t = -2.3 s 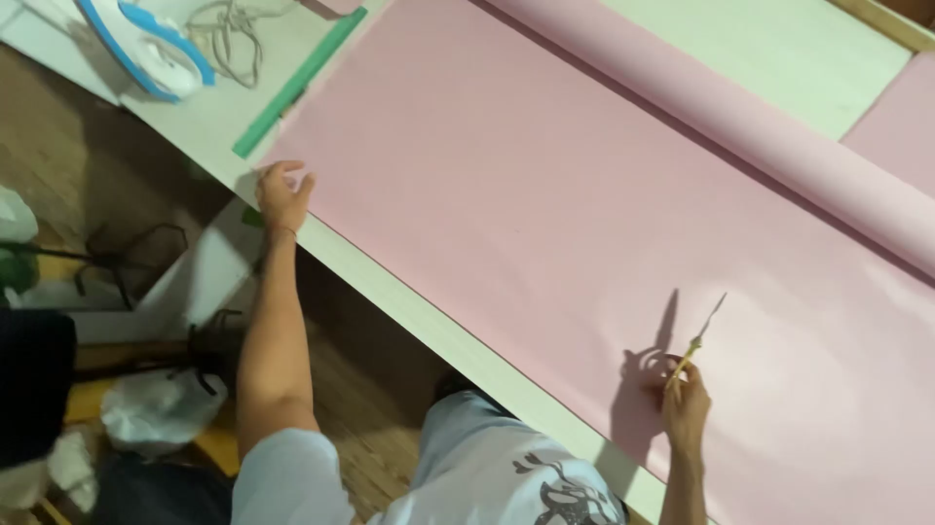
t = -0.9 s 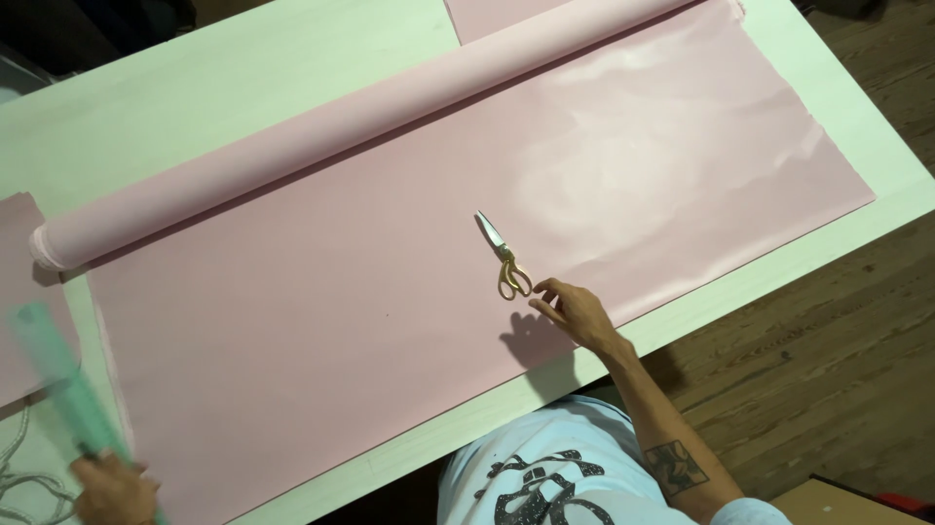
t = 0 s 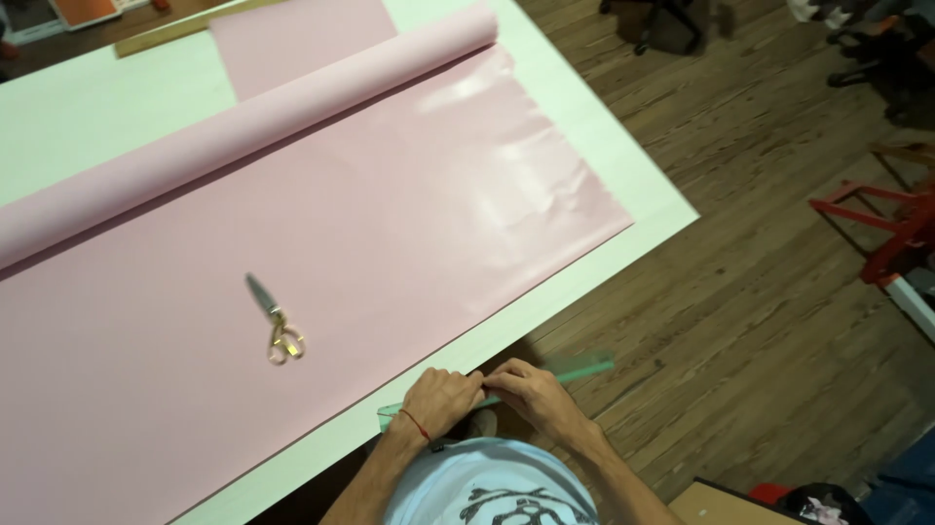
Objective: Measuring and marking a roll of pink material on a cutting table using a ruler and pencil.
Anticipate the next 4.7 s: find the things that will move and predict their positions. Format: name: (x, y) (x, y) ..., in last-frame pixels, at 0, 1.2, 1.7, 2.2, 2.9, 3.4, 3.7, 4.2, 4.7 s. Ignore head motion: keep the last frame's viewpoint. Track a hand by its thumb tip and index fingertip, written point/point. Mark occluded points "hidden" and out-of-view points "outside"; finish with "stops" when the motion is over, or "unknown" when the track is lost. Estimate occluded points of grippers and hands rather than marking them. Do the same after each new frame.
green plastic ruler: (497, 392) (526, 225) (534, 229) (517, 231) (497, 247) (526, 232) (525, 232) (524, 231) (530, 240)
pencil: (486, 386) (582, 268) (627, 267) (613, 262) (613, 251) (613, 253) (615, 253) (639, 229) (574, 191)
left hand: (480, 390)/(464, 387) (538, 231)/(518, 191) (552, 246)/(499, 194) (534, 249)/(476, 214) (559, 302)/(535, 290) (570, 286)/(527, 237) (569, 288)/(524, 236) (570, 289)/(524, 235) (573, 296)/(528, 242)
right hand: (498, 396)/(483, 381) (569, 291)/(584, 287) (623, 304)/(620, 271) (612, 305)/(610, 265) (601, 281)/(610, 260) (600, 283)/(611, 261) (600, 283)/(613, 261) (634, 229)/(631, 239) (560, 193)/(566, 190)

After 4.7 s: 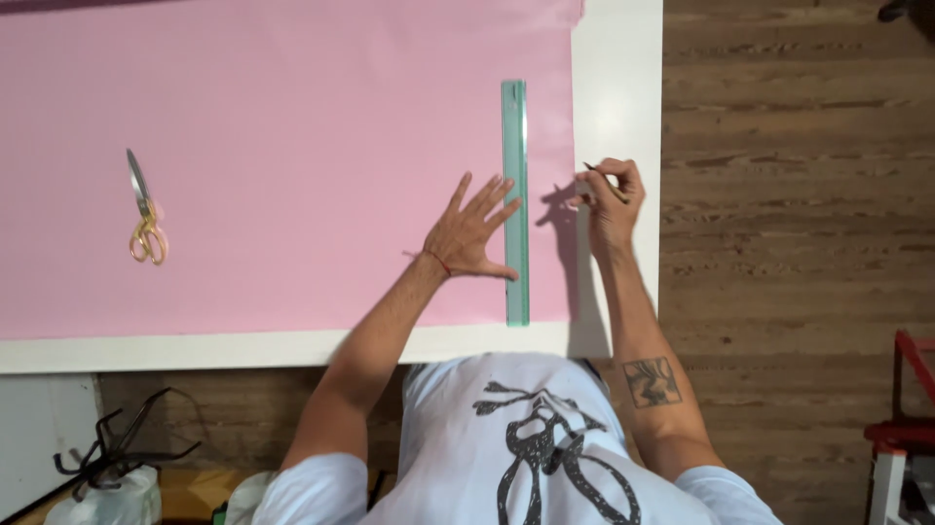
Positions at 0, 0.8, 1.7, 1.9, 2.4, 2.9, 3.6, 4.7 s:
green plastic ruler: (516, 203) (524, 189) (527, 186) (528, 187) (523, 195) (494, 246) (331, 237) (298, 200)
pencil: (606, 181) (547, 93) (551, 90) (552, 91) (577, 95) (651, 254) (624, 288) (507, 294)
left hand: (517, 285)/(520, 199) (527, 270)/(525, 187) (530, 262)/(529, 186) (530, 263)/(530, 186) (525, 274)/(525, 194) (498, 321)/(493, 234) (348, 306)/(327, 223) (303, 272)/(303, 178)
right hand: (592, 171)/(600, 172) (536, 83)/(551, 88) (541, 77)/(553, 82) (544, 76)/(554, 83) (569, 88)/(579, 97) (641, 241)/(653, 254) (614, 273)/(626, 277) (498, 276)/(509, 283)

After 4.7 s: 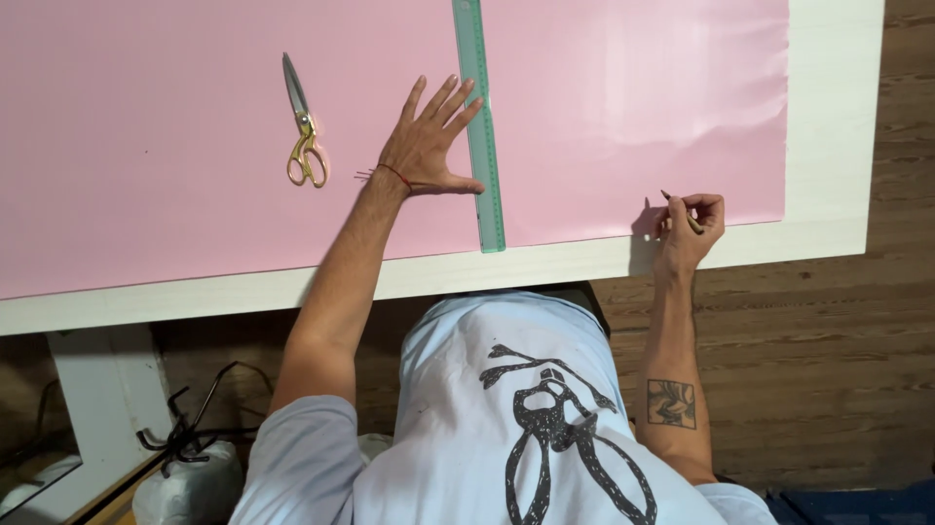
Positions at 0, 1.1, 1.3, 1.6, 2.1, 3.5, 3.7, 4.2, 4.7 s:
green plastic ruler: (479, 121) (478, 117) (475, 107) (475, 115) (485, 127) (490, 124) (489, 123) (486, 127) (510, 106)
pencil: (684, 213) (683, 208) (677, 203) (613, 121) (512, 35) (512, 21) (512, 20) (560, 37) (630, 186)
left hand: (484, 198)/(480, 99) (482, 199)/(478, 98) (481, 198)/(476, 97) (479, 201)/(473, 103) (488, 207)/(483, 113) (492, 203)/(488, 114) (492, 204)/(488, 113) (491, 205)/(483, 115) (528, 150)/(511, 92)
right hand: (673, 196)/(687, 201) (672, 192)/(685, 198) (667, 186)/(680, 190) (600, 113)/(614, 109) (505, 24)/(516, 32) (504, 1)/(517, 18) (503, 1)/(516, 17) (552, 23)/(560, 28) (600, 182)/(599, 168)

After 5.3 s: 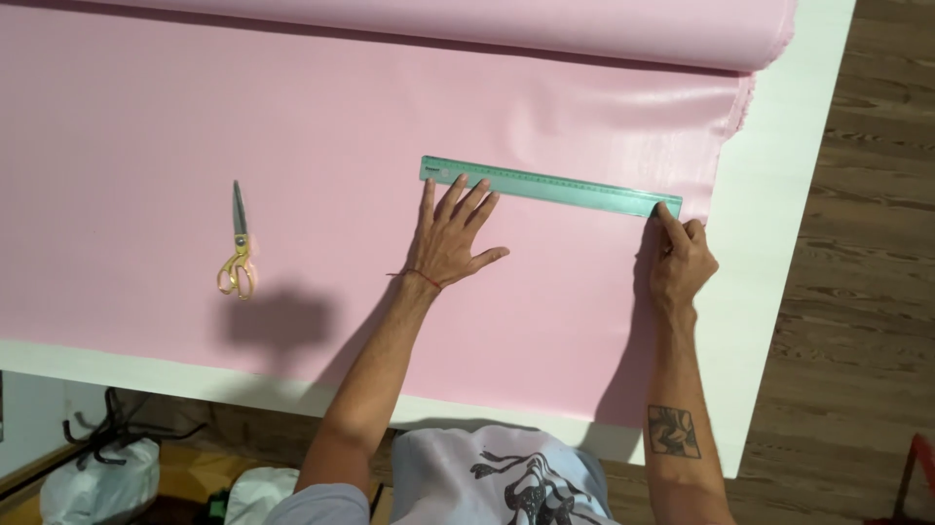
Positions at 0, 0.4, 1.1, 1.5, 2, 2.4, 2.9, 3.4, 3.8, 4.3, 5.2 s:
green plastic ruler: (551, 188) (567, 167) (597, 145) (597, 146) (589, 141) (580, 137) (609, 123) (635, 127) (653, 133) (668, 169) (724, 466)
pencil: (673, 241) (684, 232) (685, 234) (687, 234) (521, 152) (472, 143) (466, 144) (464, 145) (623, 167) (696, 237) (848, 380)
left hand: (508, 252)/(491, 192) (513, 250)/(497, 188) (520, 248)/(505, 189) (519, 248)/(505, 189) (519, 250)/(503, 191) (520, 253)/(500, 198) (520, 250)/(499, 200) (519, 252)/(499, 198) (519, 251)/(508, 193) (516, 257)/(505, 198) (388, 271)/(374, 237)
right hand: (666, 225)/(663, 203) (673, 211)/(674, 193) (675, 211)/(678, 194) (676, 207)/(680, 193) (512, 149)/(518, 142) (452, 154)/(466, 149) (455, 154)/(467, 147) (457, 158)/(466, 149) (605, 186)/(616, 173) unknown

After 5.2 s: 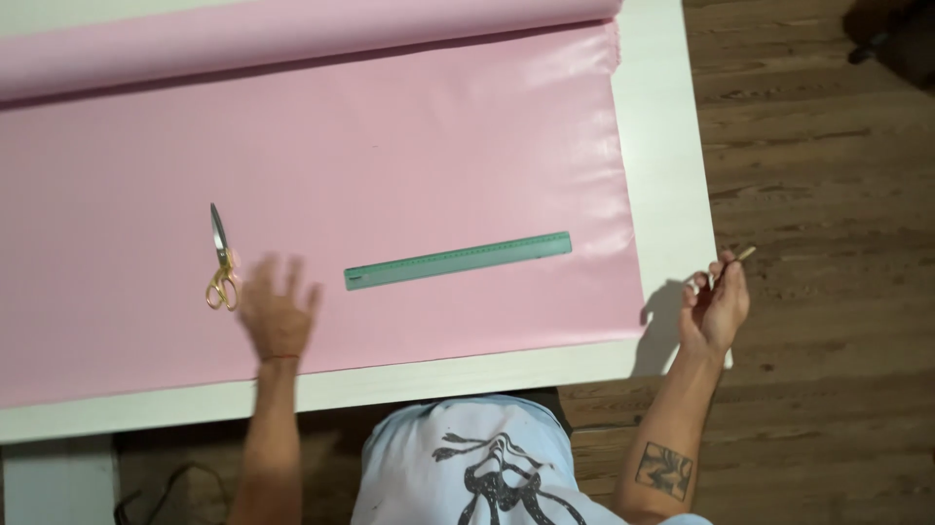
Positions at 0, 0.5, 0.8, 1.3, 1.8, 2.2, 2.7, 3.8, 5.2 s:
gold-handled scissors: (222, 258) (298, 242) (438, 258) (581, 314) (583, 271) (581, 264) stops
green plastic ruler: (459, 261) (459, 261) (459, 261) (459, 261) (378, 311) (214, 328) (161, 314) (186, 321) (134, 172)
pencil: (733, 262) (734, 424) (663, 426) (601, 310) (608, 262) (551, 281) (395, 347) (391, 349) (359, 179)
left hand: (321, 290)/(299, 263) (311, 246)/(296, 225) (445, 255)/(448, 244) (543, 298)/(543, 273) (441, 303)/(429, 268) (329, 324)/(320, 292) (342, 286)/(330, 222) (331, 284)/(323, 206) (337, 296)/(329, 225)
right hand: (738, 265)/(727, 259) (744, 431)/(734, 425) (683, 412)/(664, 409) (567, 317)/(587, 318) (580, 280)/(595, 276) (516, 295)/(542, 290) (372, 365)/(389, 345) (368, 357)/(391, 360) (352, 169)/(359, 177)

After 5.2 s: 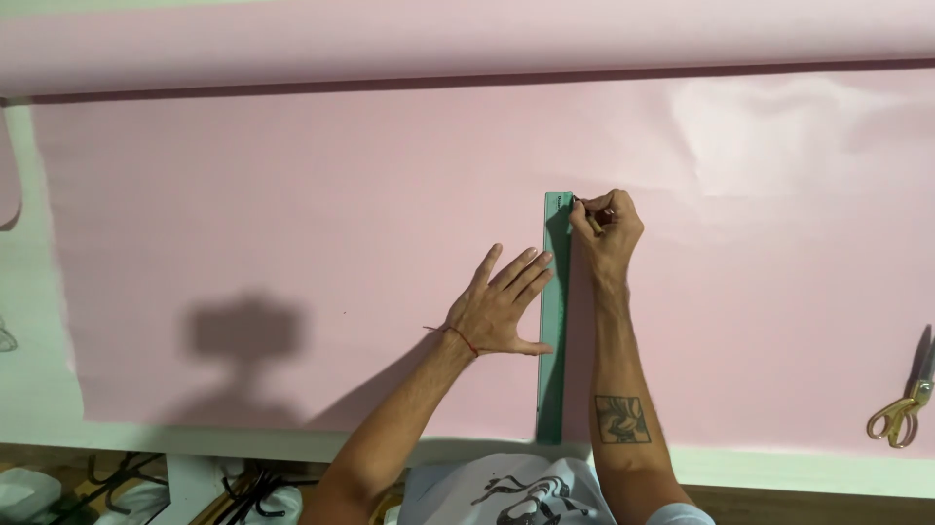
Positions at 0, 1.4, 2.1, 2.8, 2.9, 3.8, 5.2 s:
green plastic ruler: (554, 316) (557, 317) (403, 379) (378, 401) (381, 399) (395, 386) (396, 369)
pencil: (590, 217) (589, 227) (619, 343) (595, 397) (596, 394) (586, 335) (443, 269)
left hand: (552, 358)/(547, 271) (553, 362)/(550, 273) (406, 408)/(394, 319) (388, 432)/(384, 331) (389, 429)/(385, 330) (405, 422)/(396, 325) (411, 413)/(404, 322)
right hand: (579, 202)/(592, 216) (583, 207)/(596, 221) (607, 329)/(617, 346) (588, 375)/(600, 397) (589, 371)/(601, 394) (572, 313)/(590, 334) (435, 252)/(445, 267)

